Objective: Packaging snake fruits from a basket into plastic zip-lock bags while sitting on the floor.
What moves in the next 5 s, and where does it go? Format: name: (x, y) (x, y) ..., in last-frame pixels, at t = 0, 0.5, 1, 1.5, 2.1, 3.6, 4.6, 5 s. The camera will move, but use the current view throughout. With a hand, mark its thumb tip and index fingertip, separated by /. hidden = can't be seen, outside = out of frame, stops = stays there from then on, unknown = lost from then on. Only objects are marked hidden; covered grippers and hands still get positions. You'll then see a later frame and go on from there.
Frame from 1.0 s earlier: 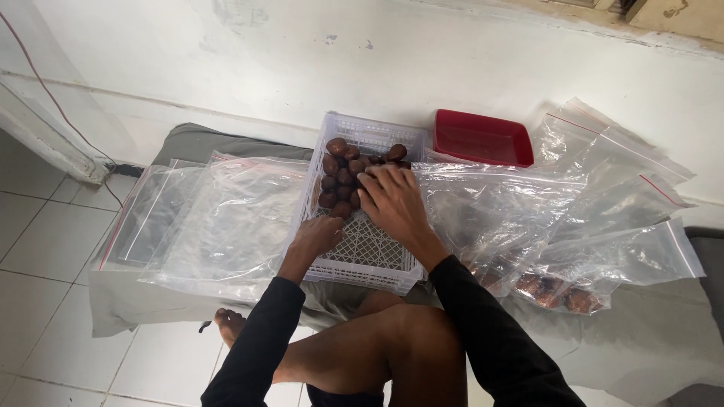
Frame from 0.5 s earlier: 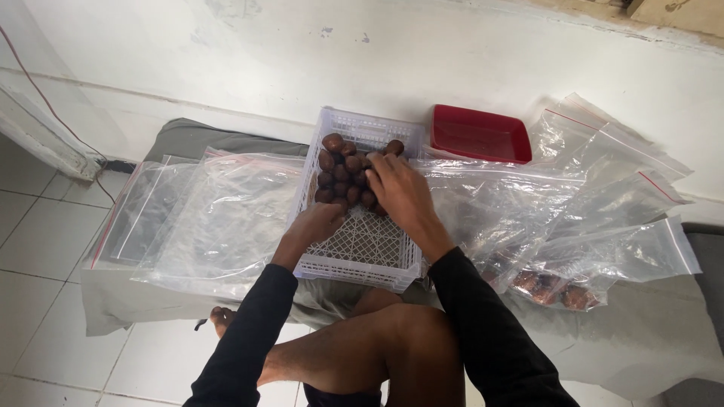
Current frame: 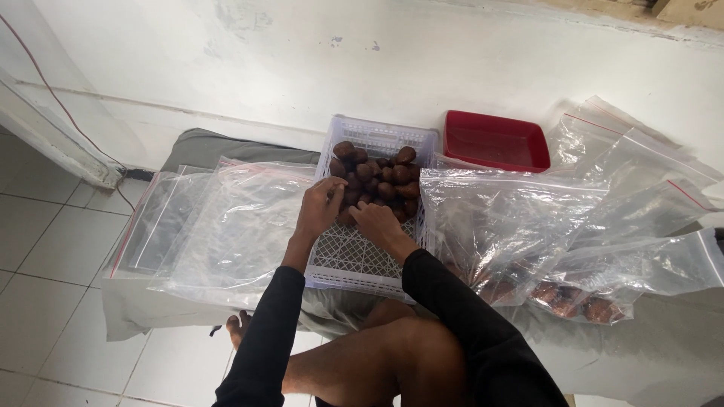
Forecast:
brown snake fruit: (347, 215) (347, 215) (346, 219) (365, 224) (505, 114) (464, 136) stops
left hand: (341, 184)/(347, 182) (330, 178)/(337, 177) (335, 180)/(341, 179) (326, 172)/(332, 167) (335, 178)/(341, 179) (337, 179)/(344, 179) (330, 178)/(337, 177) (330, 177)/(337, 177)
right hand: (360, 225)/(353, 211) (353, 233)/(353, 213) (350, 231)/(348, 214) (367, 239)/(364, 214) (498, 137)/(511, 105) (468, 99)/(470, 88) (384, 198)/(391, 185) (385, 195)/(392, 183)

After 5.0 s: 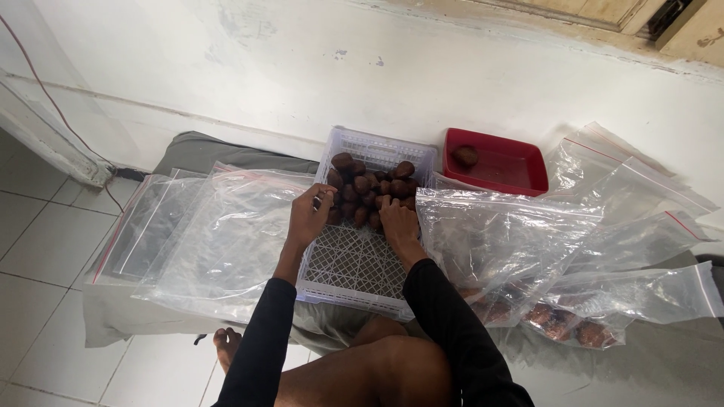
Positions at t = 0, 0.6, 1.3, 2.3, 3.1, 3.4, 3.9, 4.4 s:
brown snake fruit: (376, 220) (360, 214) (507, 156) (490, 162) stops
brown snake fruit: hidden hidden (391, 230) (391, 230) (391, 230) (385, 226) (377, 221) (371, 227)
right hand: (382, 210)/(390, 198) (376, 201)/(373, 213) (496, 157)/(522, 158) (494, 168)/(499, 153) (385, 202)/(381, 194) (389, 232)/(389, 227) (390, 230)/(390, 221) (372, 230)/(377, 221)

